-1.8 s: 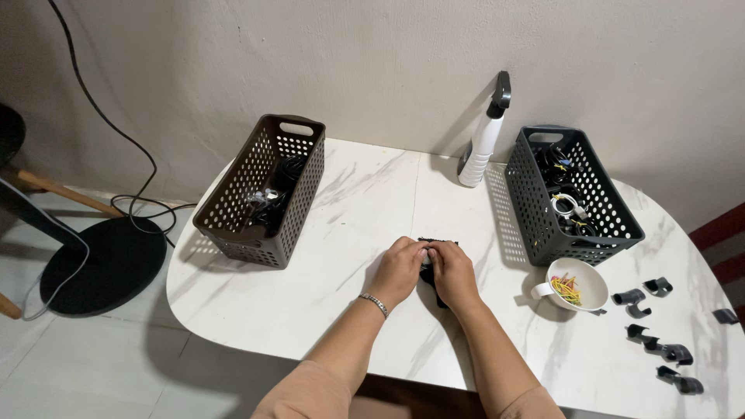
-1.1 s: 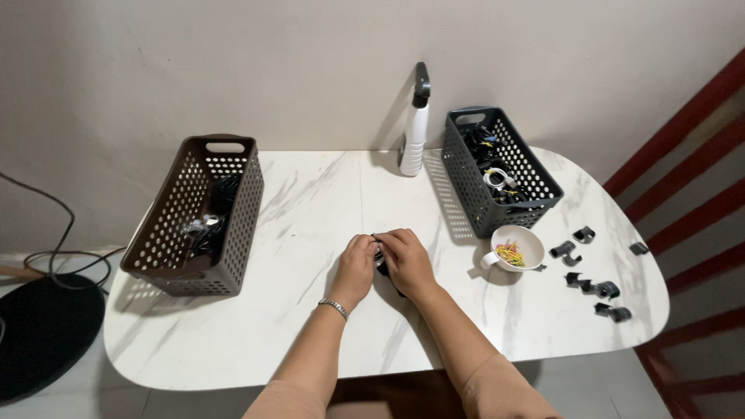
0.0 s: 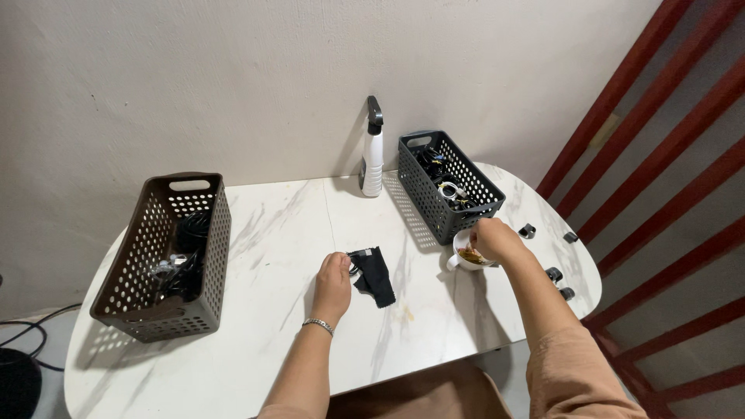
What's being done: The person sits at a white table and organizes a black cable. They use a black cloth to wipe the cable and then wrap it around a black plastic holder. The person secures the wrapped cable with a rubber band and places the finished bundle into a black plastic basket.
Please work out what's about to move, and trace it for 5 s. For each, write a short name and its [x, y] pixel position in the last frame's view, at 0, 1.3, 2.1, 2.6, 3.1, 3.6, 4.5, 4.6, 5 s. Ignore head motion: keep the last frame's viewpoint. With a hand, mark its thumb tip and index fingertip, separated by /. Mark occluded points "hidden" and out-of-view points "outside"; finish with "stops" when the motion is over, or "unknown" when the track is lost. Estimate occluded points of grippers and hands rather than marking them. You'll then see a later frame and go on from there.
small coiled black cable: [353, 269] [357, 273] [358, 268] [360, 271] [360, 274] [357, 278] stops
yellow tie band: hidden [475, 242] hidden hidden [360, 263] [360, 262] [361, 261] [361, 261] hidden
left hand: [346, 257]/[347, 263] [351, 256]/[352, 261] [356, 260]/[355, 257] [358, 261]/[358, 257] [359, 264]/[362, 264] [355, 266]/[359, 265] [359, 269]/[364, 264] [361, 269]/[365, 268] [361, 270]/[364, 272]
right hand: [479, 245]/[473, 240] [462, 231]/[458, 228] [365, 254]/[363, 254] [363, 252]/[362, 255] [367, 261]/[362, 259] [360, 276]/[354, 260] [364, 258]/[364, 259] [362, 259]/[363, 258] [363, 265]/[361, 265]

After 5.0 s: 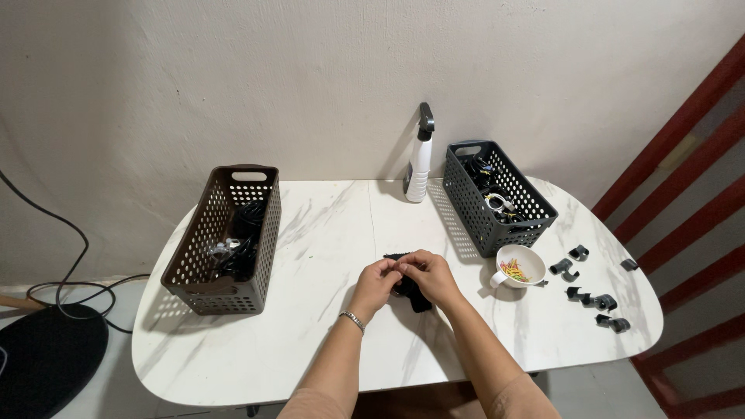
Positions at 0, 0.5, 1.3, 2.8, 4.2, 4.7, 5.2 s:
left hand: [400, 271]/[403, 273] [399, 270]/[401, 271] [401, 270]/[402, 272] [404, 276]/[404, 268] [386, 260]/[386, 259] [391, 262]/[393, 263] [398, 271]/[399, 267]

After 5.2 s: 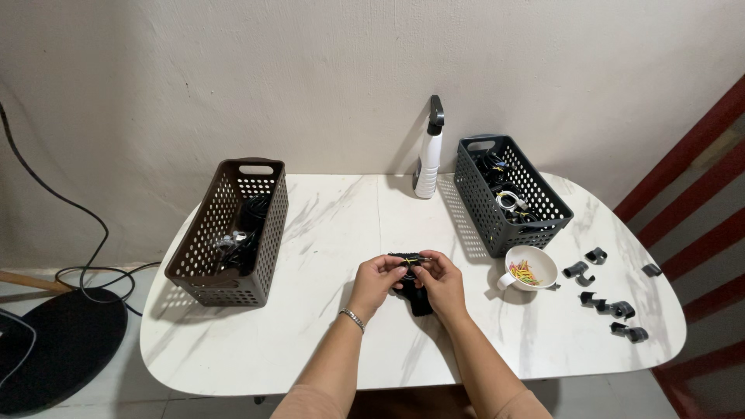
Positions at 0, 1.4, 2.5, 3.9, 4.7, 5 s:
small coiled black cable: [410, 274] [402, 286] [400, 280] [398, 286] [405, 279] [411, 276]
right hand: [416, 269]/[418, 257] [408, 273]/[408, 274] [407, 276]/[408, 264] [406, 278]/[405, 274] [414, 268]/[414, 257] [417, 266]/[411, 261]

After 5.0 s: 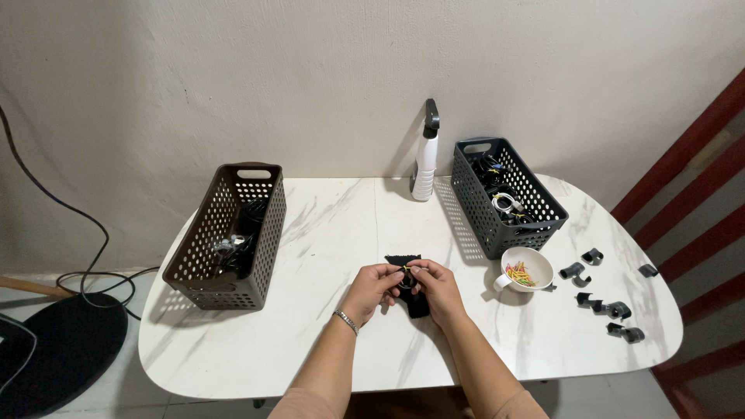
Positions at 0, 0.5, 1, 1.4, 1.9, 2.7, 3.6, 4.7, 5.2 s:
small coiled black cable: [407, 279] [407, 272] [484, 205] [508, 195] [499, 200] hidden hidden hidden hidden
yellow tie band: [406, 269] [407, 264] [484, 197] hidden hidden hidden hidden hidden hidden
black cloth: [413, 291] [413, 291] [413, 291] [413, 291] [413, 291] [413, 291] [343, 280] [340, 278] [342, 289]
long black cable with plugs: hidden hidden hidden hidden hidden hidden [256, 249] [250, 226] [251, 205]
left hand: [401, 273]/[407, 275] [400, 270]/[405, 265] [481, 205]/[473, 196] [495, 209]/[490, 187] [498, 212]/[492, 193] [395, 241]/[397, 240] [258, 252]/[257, 249] [246, 186]/[248, 183] [228, 190]/[239, 191]
right hand: [413, 269]/[407, 264] [416, 272]/[409, 261] [496, 206]/[494, 193] [522, 191]/[523, 177] [519, 191]/[513, 186] [452, 241]/[451, 232] [356, 284]/[353, 280] stops

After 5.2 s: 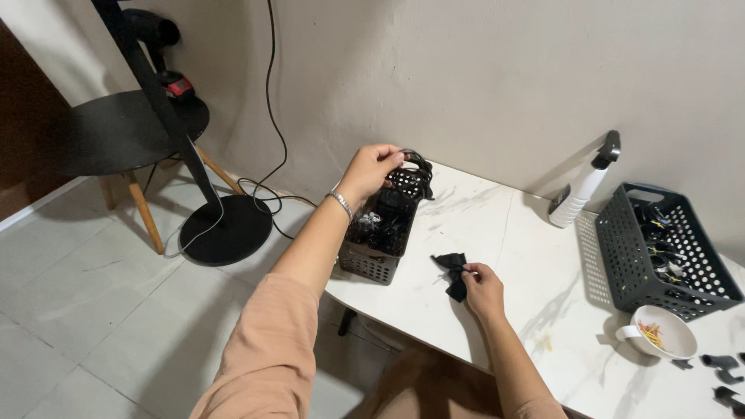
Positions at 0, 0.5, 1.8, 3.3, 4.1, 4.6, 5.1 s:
black cloth: [453, 274] [488, 325] [525, 362] [531, 352] [512, 356] [495, 355] [494, 349]
long black cable with plugs: [413, 173] [473, 285] [482, 326] [459, 325] [454, 315] [459, 322] [458, 328]
left hand: [402, 156]/[408, 160] [460, 261]/[468, 265] [476, 317]/[481, 304] [446, 311]/[449, 299] [442, 308]/[443, 302] [449, 318]/[441, 300] [458, 321]/[455, 314]
right hand: [466, 271]/[464, 269] [496, 307]/[496, 295] [527, 341]/[524, 325] [526, 341]/[528, 329] [500, 337]/[507, 317] [482, 343]/[481, 336] [483, 316]/[476, 314]

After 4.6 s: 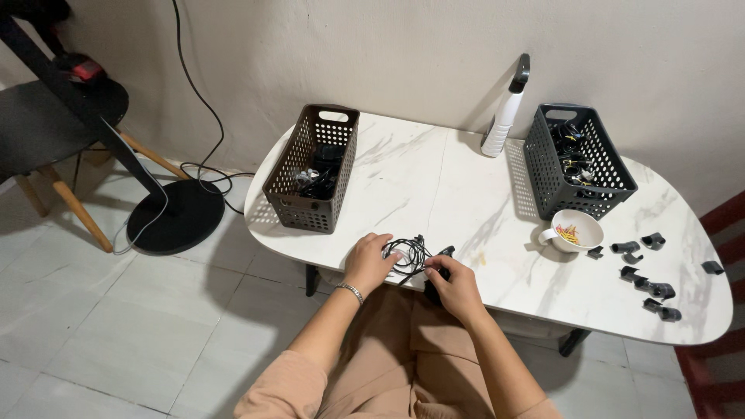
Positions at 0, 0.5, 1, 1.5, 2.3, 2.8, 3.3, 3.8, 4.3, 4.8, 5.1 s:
black cloth: [438, 276] [434, 269] [451, 264] [445, 272] [502, 253] [461, 247] [443, 244] [447, 243] [450, 247] [460, 246] [449, 242]
long black cable with plugs: [407, 256] [405, 261] [409, 251] [420, 262] [400, 236] [417, 225] [434, 239] [438, 237] [424, 238] [418, 227] [429, 236]
left hand: [398, 254]/[390, 241] [405, 254]/[401, 250] [390, 242]/[393, 240] [407, 266]/[411, 261] [359, 222]/[359, 226] [402, 193]/[400, 196] [420, 239]/[411, 222] [421, 238]/[421, 230] [404, 216]/[410, 214] [401, 194]/[401, 188] [414, 204]/[414, 198]
right hand: [429, 270]/[428, 264] [425, 245]/[421, 246] [455, 236]/[447, 243] [448, 239]/[439, 246] [515, 228]/[512, 232] [448, 222]/[458, 208] [436, 213]/[431, 215] [448, 212]/[441, 210] [442, 226]/[439, 217] [452, 219]/[450, 212] [437, 214]/[435, 208]

